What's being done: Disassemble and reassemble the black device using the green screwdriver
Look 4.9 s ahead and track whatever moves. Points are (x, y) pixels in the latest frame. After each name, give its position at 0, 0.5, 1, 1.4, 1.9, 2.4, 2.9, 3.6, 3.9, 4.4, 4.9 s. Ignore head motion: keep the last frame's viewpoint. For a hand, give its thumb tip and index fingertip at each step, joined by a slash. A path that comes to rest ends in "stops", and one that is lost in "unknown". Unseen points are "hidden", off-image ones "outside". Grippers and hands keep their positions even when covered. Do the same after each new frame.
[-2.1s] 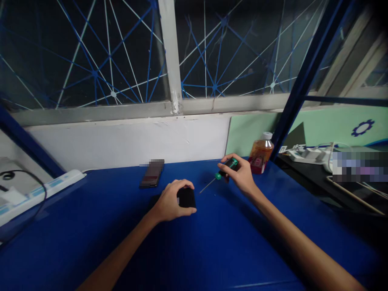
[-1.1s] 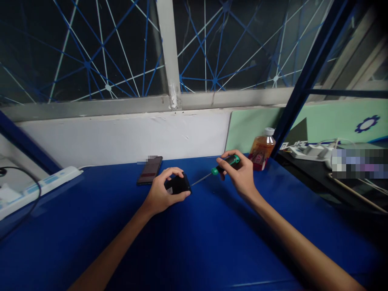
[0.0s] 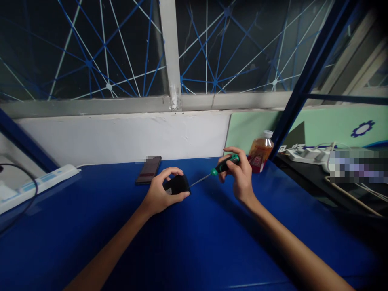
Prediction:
left hand: (186, 192)/(183, 177) (186, 193)/(183, 178) (185, 192)/(182, 177) (186, 192)/(182, 178) (186, 193)/(180, 183) (188, 194)/(178, 188) (189, 197)/(182, 193) (186, 193)/(181, 180) stops
right hand: (228, 160)/(227, 151) (228, 161)/(226, 152) (223, 159)/(226, 154) (221, 161)/(226, 156) (220, 161)/(226, 155) (223, 159)/(226, 155) (223, 161)/(226, 155) (226, 159)/(226, 160) (231, 160)/(228, 159) (226, 160)/(226, 156) (226, 160)/(225, 156)

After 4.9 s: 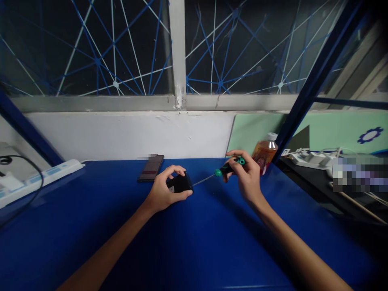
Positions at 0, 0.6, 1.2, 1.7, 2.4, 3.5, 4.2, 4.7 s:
black rectangular device: (179, 184) (180, 184) (179, 184) (180, 184) (180, 184) (181, 185) (189, 206) (189, 206)
green and black screwdriver: (219, 172) (219, 173) (220, 173) (219, 173) (218, 171) (220, 172) (230, 173) (228, 173)
left hand: (189, 191)/(184, 179) (189, 191)/(184, 180) (190, 191)/(184, 179) (190, 192)/(184, 179) (190, 191)/(183, 180) (190, 192)/(182, 185) (201, 218)/(193, 207) (204, 225)/(206, 200)
right hand: (230, 160)/(229, 156) (233, 160)/(231, 152) (230, 159)/(230, 160) (229, 158)/(229, 157) (230, 159)/(230, 156) (221, 163)/(226, 156) (231, 162)/(232, 161) (227, 163)/(230, 163)

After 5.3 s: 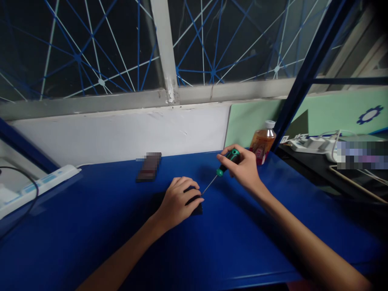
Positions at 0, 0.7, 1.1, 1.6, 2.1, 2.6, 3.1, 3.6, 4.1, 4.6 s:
black rectangular device: (188, 202) (188, 204) (187, 202) (187, 200) (186, 195) (174, 201) (174, 203) (178, 201) (179, 200) (181, 196)
left hand: (203, 198)/(201, 197) (202, 194)/(202, 196) (201, 216)/(203, 192) (198, 210)/(202, 194) (197, 198)/(195, 186) (180, 180)/(175, 176) (183, 181)/(188, 178) (181, 178)/(180, 178) (186, 183)/(187, 186) (199, 208)/(201, 184)
right hand: (219, 156)/(223, 157) (218, 156)/(223, 155) (223, 153)/(228, 153) (225, 152)/(229, 153) stops

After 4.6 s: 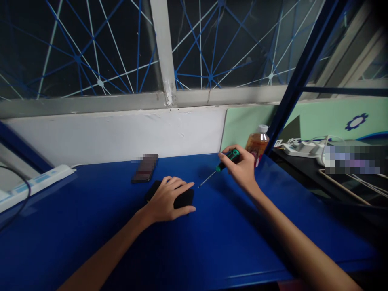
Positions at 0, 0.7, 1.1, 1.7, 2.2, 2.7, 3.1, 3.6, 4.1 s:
black rectangular device: (176, 197) (177, 195) (180, 186) stops
green and black screwdriver: (219, 168) (218, 167) (217, 162) (214, 161) stops
left hand: (193, 209)/(196, 185) (192, 208)/(192, 180) (193, 196)/(189, 172) (192, 194)/(188, 170) (192, 196)/(186, 170) (191, 196)/(186, 170) (191, 196)/(185, 170) (190, 193)/(184, 168) (190, 194)/(183, 166)
right hand: (221, 155)/(225, 155) (221, 153)/(224, 153) (225, 149)/(228, 150) (227, 152)/(226, 146) (224, 150)/(223, 150) (222, 151)/(225, 148) (224, 153)/(226, 143) (223, 154)/(224, 143) (223, 153)/(224, 145)

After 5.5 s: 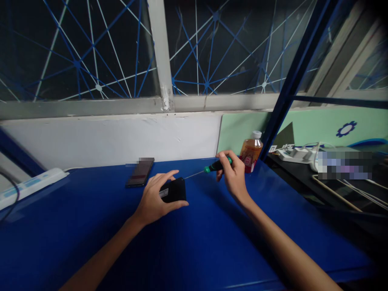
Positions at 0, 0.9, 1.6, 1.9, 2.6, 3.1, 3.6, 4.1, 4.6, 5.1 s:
black rectangular device: (172, 192) (172, 193) (172, 193) (171, 192) (172, 192) (171, 192) (169, 201) stops
left hand: (183, 201)/(178, 172) (185, 204)/(180, 173) (185, 204)/(178, 173) (185, 204)/(178, 173) (186, 203)/(179, 173) (186, 203)/(179, 173) (187, 214)/(186, 184) (187, 214)/(186, 186) (187, 215)/(186, 188) (188, 213)/(188, 188)
right hand: (220, 155)/(218, 159) (217, 160)/(218, 157) (216, 159)/(217, 155) (216, 158)/(217, 155) (216, 158)/(216, 153) (214, 159)/(216, 153) (216, 158)/(219, 157) (216, 161)/(219, 162) stops

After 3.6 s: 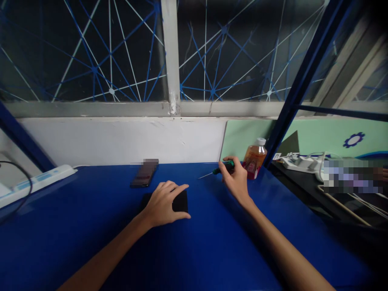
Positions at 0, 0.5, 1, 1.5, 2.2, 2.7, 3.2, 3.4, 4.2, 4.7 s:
green and black screwdriver: (216, 171) (217, 174) (214, 174) (214, 175) (207, 178) stops
left hand: (190, 217)/(190, 187) (189, 217)/(189, 188) (190, 218)/(189, 190) (191, 215)/(191, 191) (186, 196)/(186, 192) (184, 194)/(185, 193) (183, 189)/(186, 189) (183, 190)/(187, 189) (183, 191)/(187, 190) (183, 191)/(188, 192)
right hand: (220, 163)/(223, 162) (219, 165)/(222, 166) (218, 166)/(221, 167) (217, 166)/(219, 168) (211, 167)/(214, 168) (212, 167)/(215, 168) stops

